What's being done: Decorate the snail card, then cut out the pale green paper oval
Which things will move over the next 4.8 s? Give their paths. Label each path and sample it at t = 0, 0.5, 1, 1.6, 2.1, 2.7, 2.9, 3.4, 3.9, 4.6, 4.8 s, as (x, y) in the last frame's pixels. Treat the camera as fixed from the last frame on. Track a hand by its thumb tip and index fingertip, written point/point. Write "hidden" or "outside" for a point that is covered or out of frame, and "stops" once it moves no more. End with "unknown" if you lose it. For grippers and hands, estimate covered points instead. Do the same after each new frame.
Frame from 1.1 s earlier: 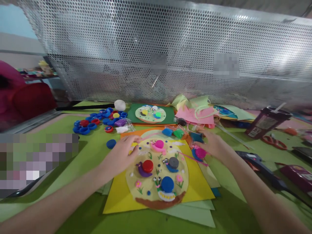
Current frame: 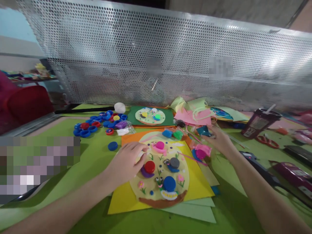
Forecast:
bag of green clay: (178, 135) (178, 135) (178, 128) (158, 162) (162, 166) (165, 175) (167, 171) (165, 170) (163, 178) (163, 172) (163, 174)
bag of teal clay: (203, 131) (191, 136) stops
left hand: (145, 154)/(148, 153) (146, 155)/(150, 154) (149, 156)/(153, 151) (166, 183)/(156, 190) (167, 192)/(146, 202) (157, 177)/(150, 189) (150, 165)/(148, 172) (150, 165)/(142, 135) (153, 169)/(136, 133) (148, 163)/(138, 134) (151, 164)/(138, 134)
right hand: (202, 134)/(204, 126) (188, 138)/(188, 132) (181, 129)/(178, 123) (157, 182)/(169, 188) (167, 182)/(178, 197) (170, 173)/(160, 164) (168, 175)/(162, 162) (165, 180)/(160, 163) (164, 183)/(160, 171) (162, 179)/(160, 163) (162, 181)/(158, 165)

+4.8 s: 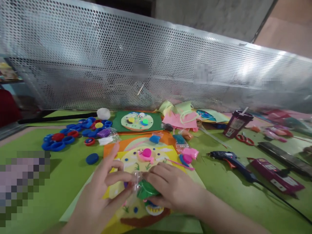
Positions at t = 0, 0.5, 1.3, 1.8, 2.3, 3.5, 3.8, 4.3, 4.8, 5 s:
bag of green clay: (146, 189) (146, 189) (154, 173) (156, 174) (154, 174) (153, 175) (154, 195) (154, 225) (160, 230) (168, 196)
left hand: (133, 178)/(118, 145) (132, 176)/(120, 144) (127, 163)/(130, 153) (128, 167)/(129, 159) (131, 165)/(133, 158) (138, 177)/(135, 186) (141, 187)/(132, 205) unknown
right hand: (145, 196)/(142, 177) (146, 198)/(141, 182) (151, 183)/(149, 166) (155, 182)/(150, 166) (154, 182)/(148, 167) (150, 185)/(151, 175) (151, 182)/(156, 189) (151, 211)/(172, 212) (151, 215)/(165, 224) (160, 171)/(178, 179)

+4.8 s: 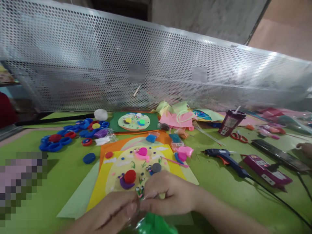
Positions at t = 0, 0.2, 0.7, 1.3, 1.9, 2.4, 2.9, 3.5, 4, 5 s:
bag of green clay: (153, 224) (161, 191) (162, 135) stops
left hand: (134, 201)/(133, 213) (130, 176)/(138, 171) (140, 184)/(140, 171) (129, 180)/(133, 174) (130, 199)/(142, 184) (138, 222)/(153, 204) (141, 225)/(149, 190) outside/(157, 198) (142, 219)/(153, 186) (134, 213)/(143, 175)
right hand: (143, 208)/(157, 217) (154, 168)/(171, 175) (178, 127)/(178, 133) (142, 184)/(146, 162) (138, 195)/(154, 192) (140, 201)/(140, 186) (140, 203)/(136, 184) (139, 211)/(134, 188) (142, 202)/(135, 182) (144, 199)/(140, 179)

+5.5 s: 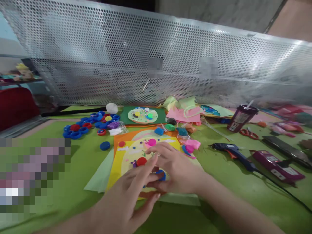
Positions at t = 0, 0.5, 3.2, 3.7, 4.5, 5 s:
dark purple cup with straw: (242, 118) (242, 118) hidden hidden (234, 113) (229, 112)
left hand: (149, 191)/(158, 157) (149, 185)/(164, 165) (128, 146)/(123, 140) (126, 141)/(121, 133) (131, 141)/(130, 139) (138, 149)/(137, 145)

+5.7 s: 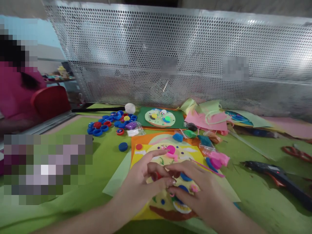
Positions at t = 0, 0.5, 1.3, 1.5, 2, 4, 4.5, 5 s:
left hand: (174, 179)/(166, 154) (172, 184)/(173, 156) outside/(206, 192) outside/(201, 190) outside/(193, 190) (171, 183)/(164, 155) (165, 176)/(163, 158) (159, 166)/(162, 152)
right hand: (172, 187)/(166, 175) (177, 190)/(172, 176) (172, 199)/(166, 168) (180, 193)/(172, 167) (186, 184)/(180, 165) (179, 204)/(166, 191) (183, 191)/(174, 191) (189, 165)/(181, 165)

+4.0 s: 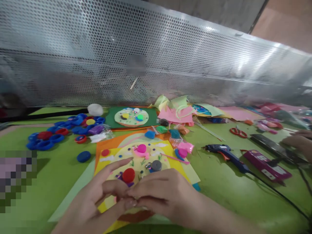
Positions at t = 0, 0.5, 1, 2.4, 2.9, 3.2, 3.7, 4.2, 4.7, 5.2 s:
yellow snail card: (139, 180) (139, 180) (139, 180) (139, 180) (139, 180) (139, 180) (139, 182) (139, 182) (139, 182) (139, 191)
left hand: (131, 189)/(127, 160) (124, 183)/(127, 163) (116, 174)/(123, 158) (120, 167)/(127, 156) (113, 163)/(123, 154) (113, 164)/(118, 151) (120, 173)/(122, 145) (119, 166)/(122, 146) (118, 165)/(121, 145) (117, 171)/(123, 149)
right hand: (136, 210)/(125, 199) (141, 195)/(132, 198) (155, 164)/(148, 165) (155, 179)/(151, 182) (158, 159)/(154, 162) (162, 153)/(158, 156) (162, 148)/(161, 151) (163, 150)/(161, 153) (162, 151)/(160, 154) (163, 148)/(161, 150)

